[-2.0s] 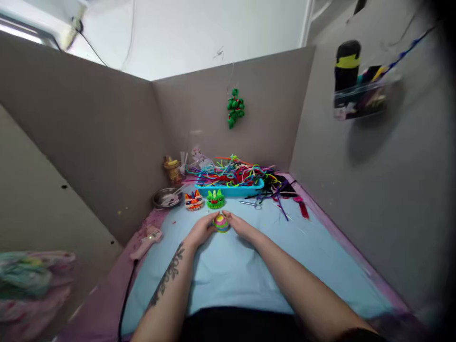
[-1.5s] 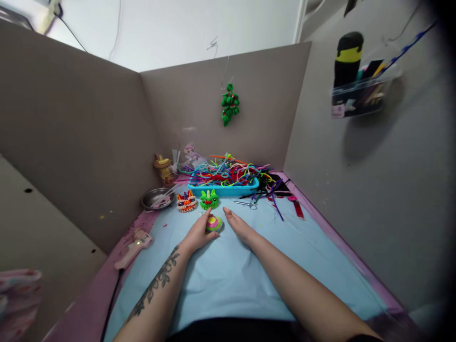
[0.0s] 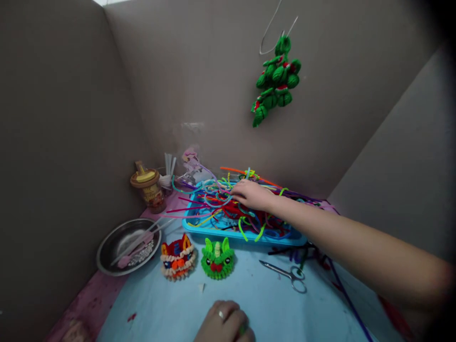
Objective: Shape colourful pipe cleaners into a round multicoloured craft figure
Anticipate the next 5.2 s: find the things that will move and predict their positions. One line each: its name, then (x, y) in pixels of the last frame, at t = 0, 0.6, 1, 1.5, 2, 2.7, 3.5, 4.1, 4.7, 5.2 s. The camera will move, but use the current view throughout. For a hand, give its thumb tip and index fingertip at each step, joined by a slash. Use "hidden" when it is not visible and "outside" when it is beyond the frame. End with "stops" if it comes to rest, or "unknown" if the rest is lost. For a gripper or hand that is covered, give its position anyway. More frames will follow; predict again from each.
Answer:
light blue pipe cleaner: (219, 202) (225, 196) (226, 223) outside outside outside hidden (161, 320) hidden hidden
green pipe-cleaner lion head: (217, 259) (217, 259) (217, 259) (217, 259) (217, 259) (217, 259) (217, 259) (218, 285) (215, 272) (218, 272)
right hand: (234, 197)/(231, 198) (235, 191)/(235, 192) (248, 213)/(241, 210) outside/(246, 341) outside/(267, 340) (327, 293)/(320, 285) outside/(453, 325) outside outside outside

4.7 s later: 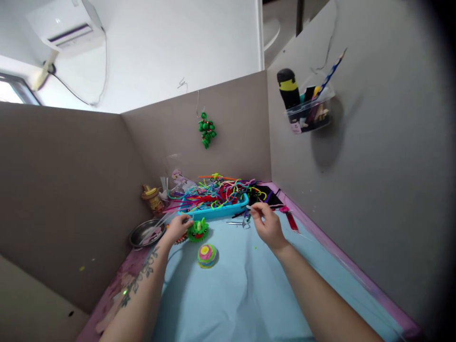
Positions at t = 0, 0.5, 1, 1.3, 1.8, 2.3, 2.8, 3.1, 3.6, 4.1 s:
light blue pipe cleaner: hidden hidden (168, 225) (193, 240) (214, 248) stops
left hand: (192, 222)/(192, 221) (197, 234)/(192, 232) (171, 224)/(169, 227) (188, 241)/(191, 241) (213, 250)/(215, 247) (213, 253)/(217, 254) stops
right hand: (253, 212)/(251, 209) (250, 214)/(248, 211) (247, 217)/(241, 212) (225, 240)/(215, 237) (219, 249)/(215, 249) (217, 250)/(213, 246) (218, 250)/(212, 245) (218, 250)/(215, 246) (218, 249)/(217, 246) (219, 250)/(212, 247)

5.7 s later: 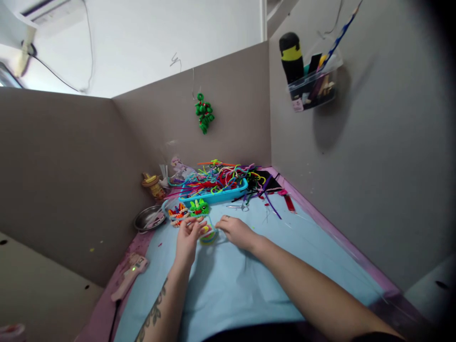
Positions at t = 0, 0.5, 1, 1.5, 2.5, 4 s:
light blue pipe cleaner: (209, 223) (205, 243) (215, 232) (214, 220) (228, 210) (227, 213)
left hand: (201, 222)/(200, 221) (212, 236)/(218, 232) (212, 235)/(216, 233) (212, 230)/(215, 230) (226, 214)/(229, 212) (226, 214)/(227, 217)
right hand: (224, 229)/(214, 230) (222, 238)/(218, 240) (219, 236)/(216, 235) (218, 226)/(215, 227) (228, 213)/(230, 215) (230, 215)/(226, 215)

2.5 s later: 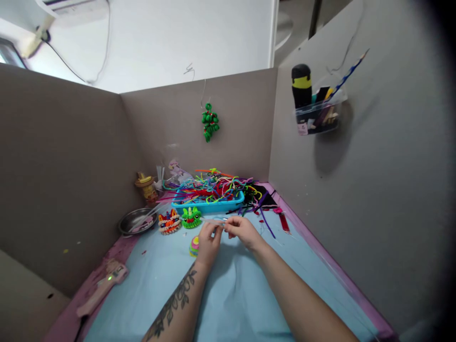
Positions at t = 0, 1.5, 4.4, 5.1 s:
left hand: (221, 228)/(225, 226) (221, 227)/(221, 230) stops

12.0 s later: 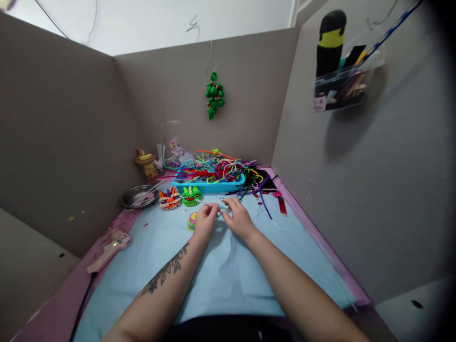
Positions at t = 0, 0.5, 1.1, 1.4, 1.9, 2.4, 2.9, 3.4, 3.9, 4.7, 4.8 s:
right hand: (224, 211)/(221, 202) (225, 209)/(221, 210) (225, 208)/(223, 210) (228, 209)/(225, 210) (226, 210)/(225, 207) (225, 208)/(222, 210) (226, 208)/(223, 210) (224, 209)/(226, 214) (230, 206)/(229, 207) (232, 210)/(228, 211) (231, 210)/(227, 210)

